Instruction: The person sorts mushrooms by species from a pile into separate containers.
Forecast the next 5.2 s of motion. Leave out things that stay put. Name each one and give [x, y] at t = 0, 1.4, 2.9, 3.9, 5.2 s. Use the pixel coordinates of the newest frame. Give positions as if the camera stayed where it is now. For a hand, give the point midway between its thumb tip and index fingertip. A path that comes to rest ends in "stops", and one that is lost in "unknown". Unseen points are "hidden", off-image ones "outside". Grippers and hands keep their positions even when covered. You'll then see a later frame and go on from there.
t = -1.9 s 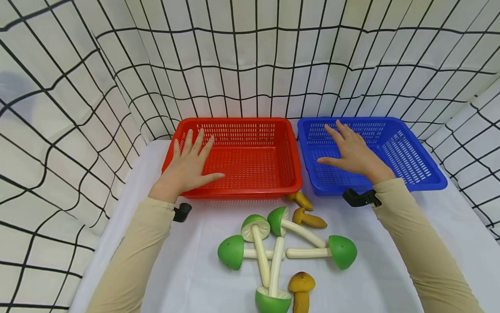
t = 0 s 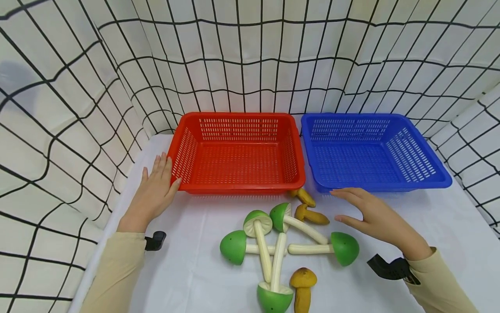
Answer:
green-capped toy mushroom with white stem: [329, 249] [329, 248] [328, 237] [324, 210] [264, 167]
right hand: [324, 205] [328, 240] [328, 232] [326, 207] [265, 166]

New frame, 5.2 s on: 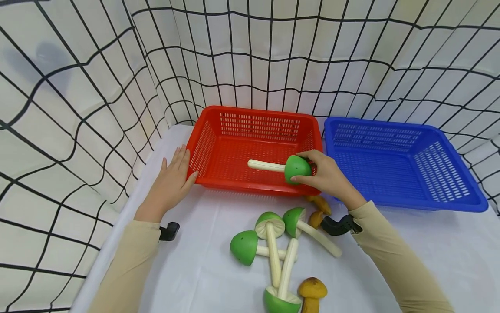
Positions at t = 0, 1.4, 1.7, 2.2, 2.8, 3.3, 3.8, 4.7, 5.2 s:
green-capped toy mushroom with white stem: [307, 229] [307, 229] [307, 229] [307, 229] [306, 230] [306, 229] [307, 229] [311, 227] [314, 221]
right hand: [284, 168] [321, 216] [321, 230] [314, 239] [312, 245] [312, 247] [317, 244] [323, 238] [326, 234]

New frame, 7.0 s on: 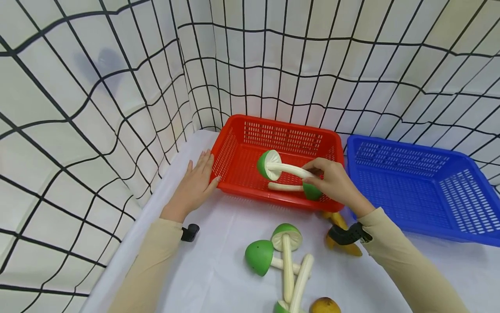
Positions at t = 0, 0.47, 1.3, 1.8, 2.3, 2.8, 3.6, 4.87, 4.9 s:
green-capped toy mushroom with white stem: [284, 168] [280, 172] [275, 182] [273, 185] stops
green-capped toy mushroom with white stem: [298, 293] [298, 293] [298, 293] [298, 293] [298, 293] [298, 293] [298, 294] [298, 186] [297, 186]
right hand: [293, 176] [288, 180] [282, 185] [279, 186] [292, 214] [282, 304] outside [294, 206] [294, 205]

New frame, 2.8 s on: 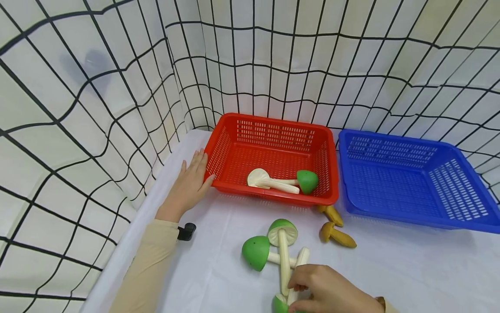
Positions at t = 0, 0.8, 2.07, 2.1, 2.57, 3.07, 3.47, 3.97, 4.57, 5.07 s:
green-capped toy mushroom with white stem: [294, 289] [294, 287] [290, 182] [290, 181] [288, 173] [287, 166] [287, 162] [284, 161] [283, 161] [282, 165]
right hand: [278, 298] outside [287, 201] [287, 200] [283, 190] [281, 182] [280, 176] [277, 173] [275, 171] [276, 167]

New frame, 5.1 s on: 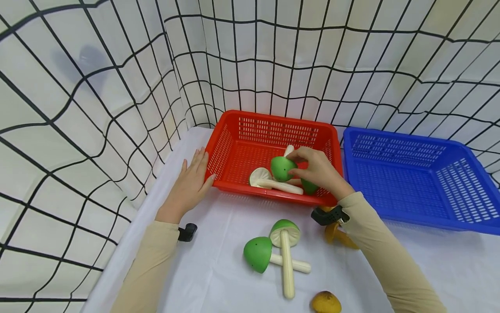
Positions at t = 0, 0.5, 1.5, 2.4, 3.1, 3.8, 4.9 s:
green-capped toy mushroom with white stem: [284, 164] [280, 163] [274, 144] stops
green-capped toy mushroom with white stem: [287, 252] [287, 252] [287, 252] [288, 250] [287, 249] [287, 241] [292, 231]
right hand: [278, 166] [282, 168] [293, 251] [282, 260] [282, 258] [289, 246] [292, 238]

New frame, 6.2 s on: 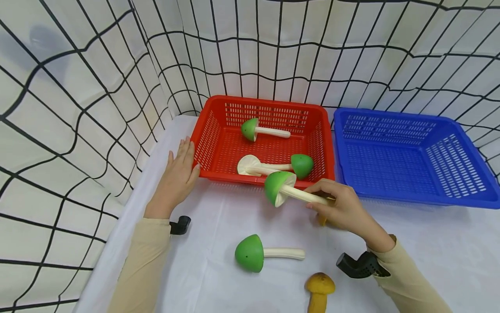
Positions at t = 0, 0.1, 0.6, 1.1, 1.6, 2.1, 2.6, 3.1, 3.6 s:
green-capped toy mushroom with white stem: [291, 192] [293, 190] [292, 176] [288, 168] [278, 160] [271, 155] [272, 154] [280, 153] [276, 156]
right hand: [295, 201] [296, 198] [295, 185] [290, 175] [279, 167] [271, 161] [272, 158] [276, 156] [290, 191]

